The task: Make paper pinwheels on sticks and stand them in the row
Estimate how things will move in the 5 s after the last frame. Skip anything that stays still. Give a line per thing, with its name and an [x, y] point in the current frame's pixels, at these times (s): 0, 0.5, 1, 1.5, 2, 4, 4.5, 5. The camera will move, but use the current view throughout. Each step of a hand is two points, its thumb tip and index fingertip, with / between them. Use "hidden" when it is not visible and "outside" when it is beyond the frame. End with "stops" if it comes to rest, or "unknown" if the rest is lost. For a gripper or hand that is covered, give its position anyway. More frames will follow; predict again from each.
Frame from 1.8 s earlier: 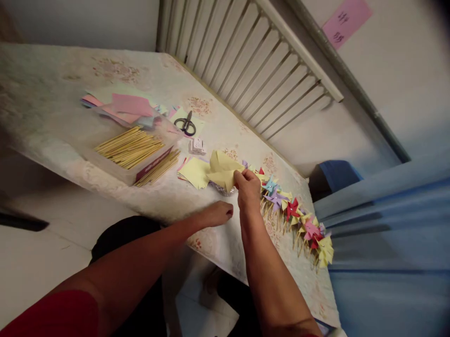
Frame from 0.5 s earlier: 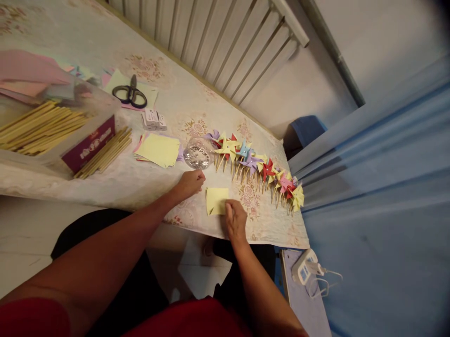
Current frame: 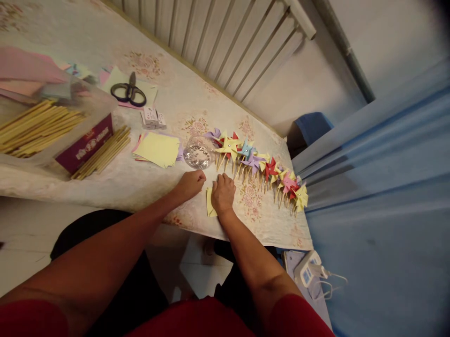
left hand: [203, 180]/[204, 182] [207, 202]/[213, 199] [204, 202]/[207, 201] stops
right hand: [215, 182]/[217, 176] [215, 181]/[218, 175] [214, 180]/[216, 176] [215, 177]/[217, 176] [232, 180]/[225, 175] [215, 211]/[220, 199] stops

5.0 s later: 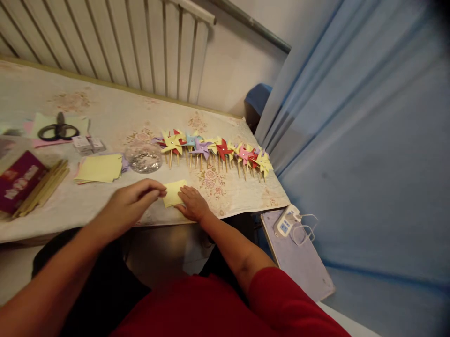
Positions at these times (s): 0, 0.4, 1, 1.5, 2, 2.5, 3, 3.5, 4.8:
left hand: [160, 192]/[164, 187] [177, 198]/[180, 190] stops
right hand: [174, 208]/[177, 195] [175, 208]/[175, 194] [179, 214]/[179, 197] [193, 219]/[191, 205] [175, 214]/[176, 198] [176, 215]/[177, 199] [176, 215]/[177, 199] [176, 216]/[176, 200] [176, 216]/[173, 203]

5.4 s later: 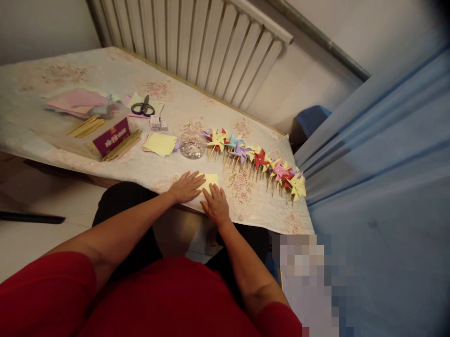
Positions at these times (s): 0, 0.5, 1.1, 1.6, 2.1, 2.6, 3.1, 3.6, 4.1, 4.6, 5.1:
left hand: [201, 190]/[206, 181] [201, 191]/[206, 181] [202, 189]/[205, 180] [201, 190]/[205, 180] [201, 190]/[205, 180] [201, 190]/[206, 180] [201, 190]/[206, 181] [201, 190]/[206, 181] [201, 190]/[206, 181] [201, 191]/[206, 181] [190, 180]/[192, 171]

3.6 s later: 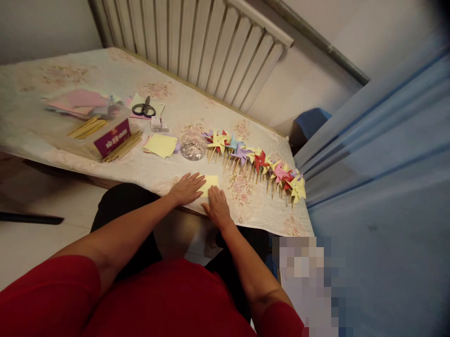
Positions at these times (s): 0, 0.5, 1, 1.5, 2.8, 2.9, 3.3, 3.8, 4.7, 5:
left hand: [202, 192]/[206, 182] [202, 192]/[206, 182] [202, 192]/[207, 183] [191, 182]/[193, 173] [203, 191]/[208, 182] [204, 191]/[209, 183] [203, 192]/[209, 182] [204, 191]/[208, 182] [194, 182]/[195, 171] [200, 189]/[204, 180]
right hand: [203, 203]/[208, 189] [212, 206]/[218, 191] [199, 203]/[205, 188] [199, 203]/[205, 188] [210, 198]/[214, 185] [205, 193]/[208, 180] [203, 192]/[208, 180] unknown

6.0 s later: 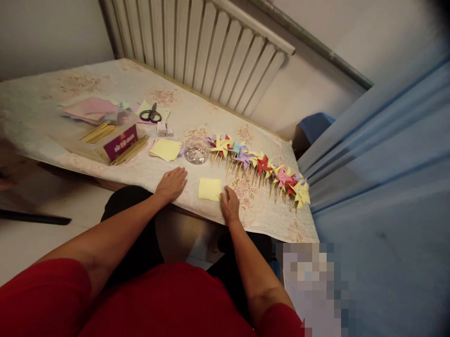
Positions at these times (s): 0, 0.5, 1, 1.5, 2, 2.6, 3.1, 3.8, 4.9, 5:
yellow paper square with slits: hidden hidden hidden hidden hidden hidden [207, 185] [211, 185] [235, 187] [237, 188]
left hand: [186, 180]/[189, 173] [185, 179]/[188, 173] [185, 179]/[188, 173] [185, 179]/[188, 173] [185, 179]/[187, 173] [184, 179]/[188, 173] [184, 180]/[187, 173] [184, 179]/[187, 173] [189, 187]/[197, 182] [192, 185]/[197, 179]
right hand: [223, 194]/[225, 187] [228, 194]/[226, 190] [226, 195]/[223, 192] [219, 197]/[217, 195] [208, 194]/[208, 191] [202, 195]/[202, 192] [207, 194]/[204, 192] [216, 187]/[219, 191] [239, 186]/[238, 189] [241, 188]/[240, 192]

